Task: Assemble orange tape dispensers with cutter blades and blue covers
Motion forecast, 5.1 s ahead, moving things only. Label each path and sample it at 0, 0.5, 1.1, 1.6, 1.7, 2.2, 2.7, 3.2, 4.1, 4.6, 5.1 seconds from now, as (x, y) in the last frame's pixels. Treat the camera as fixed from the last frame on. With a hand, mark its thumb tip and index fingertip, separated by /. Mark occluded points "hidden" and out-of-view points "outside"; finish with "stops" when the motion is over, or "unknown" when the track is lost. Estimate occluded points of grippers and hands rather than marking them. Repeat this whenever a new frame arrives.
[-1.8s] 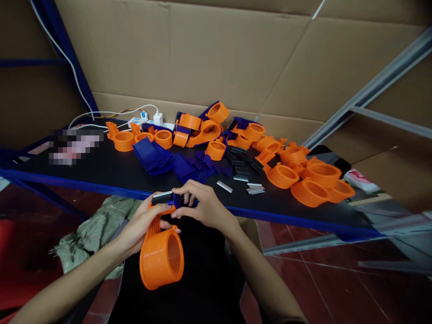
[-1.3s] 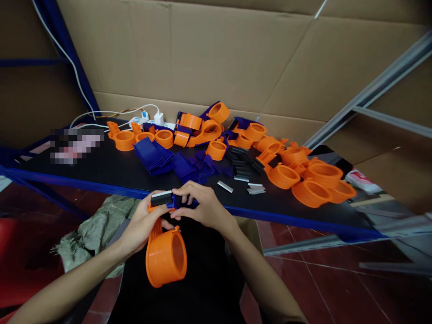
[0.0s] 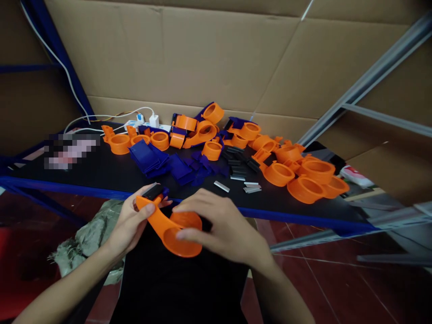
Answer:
orange tape dispenser body: (173, 227) (173, 235) (171, 226) (171, 223) (174, 224) (175, 219) (177, 220) (180, 223) (165, 235) (165, 218) (162, 209)
small blue side cap: (165, 193) (154, 193) (140, 193) (144, 192) (146, 192) (141, 192) (146, 197) (148, 201) (153, 261) (153, 240) (126, 206)
blue plastic cover: hidden hidden (177, 162) (176, 161) (177, 157) (179, 165) (174, 193) (175, 198) (184, 231) (182, 216) (163, 195)
left hand: (157, 205)/(158, 185) (141, 191)/(164, 183) (140, 186)/(163, 187) (151, 188)/(166, 186) (153, 189)/(167, 186) (150, 187)/(161, 185) (152, 193)/(156, 190) (158, 199)/(156, 192) (172, 251)/(163, 210) (171, 234)/(158, 199) (144, 199)/(135, 185)
right hand: (179, 228)/(175, 210) (178, 217)/(166, 219) (189, 154)/(189, 155) (178, 157)/(180, 156) (180, 154)/(181, 153) (175, 161)/(169, 158) (173, 202)/(165, 186) (175, 207)/(166, 191) (178, 216)/(180, 208) (175, 202)/(173, 199) (175, 209)/(161, 187)

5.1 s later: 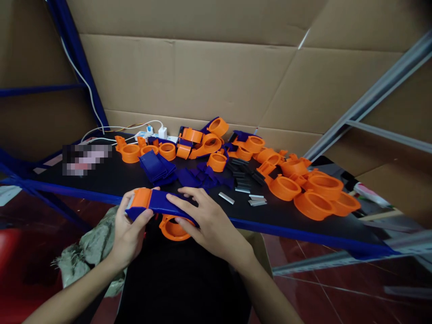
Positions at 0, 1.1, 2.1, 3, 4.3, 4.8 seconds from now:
orange tape dispenser body: (167, 218) (162, 157) (162, 141) stops
orange tape dispenser body: (129, 151) (129, 151) (119, 145) (141, 223) (171, 261) (164, 259)
small blue side cap: (136, 212) (138, 137) (150, 130) stops
blue plastic cover: (169, 203) (162, 141) (163, 132) stops
metal cutter blade: (226, 198) (226, 198) (226, 198) (226, 198) (181, 213) (181, 210)
left hand: (151, 207)/(144, 193) (140, 191)/(146, 179) (157, 197)/(161, 197) (135, 192)/(145, 179) (186, 225)/(186, 207) (181, 215)/(182, 205)
right hand: (180, 218)/(168, 196) (172, 146)/(167, 142) (120, 152)/(115, 153) (151, 253)/(150, 242) (188, 213)/(185, 213) (207, 195)/(202, 188)

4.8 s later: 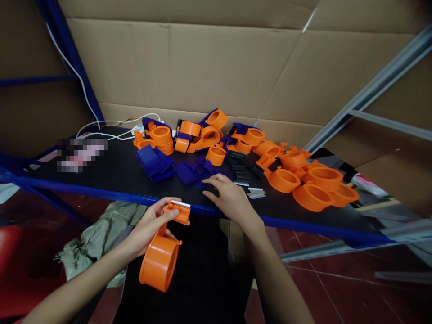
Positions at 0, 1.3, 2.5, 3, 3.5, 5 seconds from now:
orange tape dispenser body: (163, 252) (170, 252) (161, 239) (159, 243) (158, 243) (155, 248)
metal cutter blade: (180, 204) (179, 203) (160, 190) (162, 193) (159, 190) (162, 194)
black roller: hidden (229, 174) (161, 195) (162, 198) (161, 195) (163, 200)
small blue side cap: hidden hidden hidden (201, 199) (181, 198) (178, 204)
left hand: (180, 209)/(181, 199) (181, 212)/(179, 200) (165, 199)/(165, 193) (168, 201)/(171, 194) (164, 199)/(167, 191) (170, 204)/(169, 196)
right hand: (207, 189)/(202, 182) (229, 181)/(221, 173) (184, 195)/(179, 190) (202, 203)/(199, 199) (183, 203)/(179, 198) (177, 211)/(170, 196)

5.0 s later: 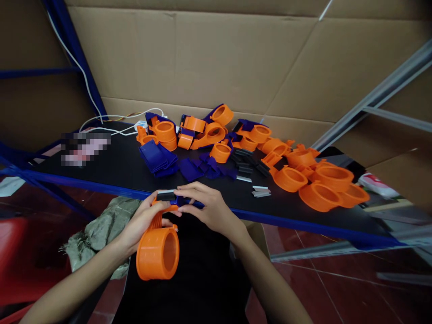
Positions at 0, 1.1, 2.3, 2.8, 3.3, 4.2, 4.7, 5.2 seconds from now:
orange tape dispenser body: (159, 245) (155, 246) (161, 249) (161, 253) (169, 254) (172, 250) (183, 245) (180, 225)
metal cutter blade: (166, 191) (166, 192) (165, 192) (163, 193) (164, 197) (166, 202) hidden hidden
black roller: (166, 196) (166, 196) (165, 197) (163, 200) (165, 205) (166, 208) (170, 200) (158, 188)
small blue side cap: (182, 201) (179, 202) (180, 200) (178, 202) (178, 208) (179, 215) (184, 202) (169, 187)
left hand: (173, 201)/(172, 193) (174, 202)/(176, 197) (172, 205)/(174, 195) (172, 205)/(172, 196) (175, 207)/(174, 198) (174, 212)/(172, 198) (164, 209)/(175, 185) (151, 192)/(164, 180)
right hand: (181, 208)/(173, 193) (181, 211)/(175, 195) (182, 209)/(175, 192) (180, 211)/(175, 194) (184, 214)/(178, 204) (186, 218)/(181, 208) (197, 209)/(192, 205) (181, 218)/(179, 216)

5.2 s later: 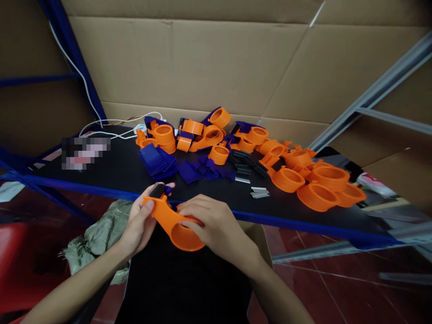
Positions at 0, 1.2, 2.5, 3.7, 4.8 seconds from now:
orange tape dispenser body: (180, 227) (174, 221) (180, 219) (167, 234) (147, 192)
small blue side cap: (168, 190) (150, 196) (150, 195) (156, 257) (133, 161)
blue plastic cover: (161, 162) (161, 160) (179, 193) (187, 233) (160, 175)
left hand: (150, 195)/(163, 183) (157, 191)/(164, 182) (155, 191)/(161, 190) (173, 258)/(172, 211) (145, 189)/(144, 171)
right hand: (181, 220)/(178, 219) (157, 148)/(162, 150) (184, 204)/(188, 198) (184, 216)/(185, 211) (161, 188)/(152, 176)

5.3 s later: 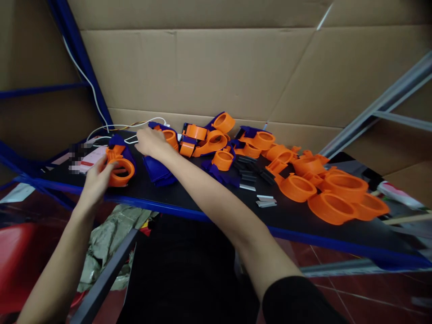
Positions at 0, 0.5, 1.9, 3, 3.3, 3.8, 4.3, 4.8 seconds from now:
orange tape dispenser body: (119, 167) (127, 168) hidden (145, 151) stops
orange tape dispenser body: hidden hidden (155, 175) (182, 252) (183, 252) (183, 251) (183, 259) (179, 269)
small blue side cap: (116, 141) (125, 150) hidden (128, 143) stops
blue plastic cover: (128, 155) (135, 158) hidden (145, 142) stops
metal cutter blade: (248, 187) (248, 187) (248, 187) (245, 187) (234, 187) (199, 210) (197, 210) (200, 215)
left hand: (120, 161)/(118, 154) (122, 158)/(122, 154) (125, 151)/(144, 142) (195, 214)/(199, 201) (196, 215)/(200, 202) (201, 222)/(199, 204) (201, 223)/(203, 211) (200, 220)/(207, 219)

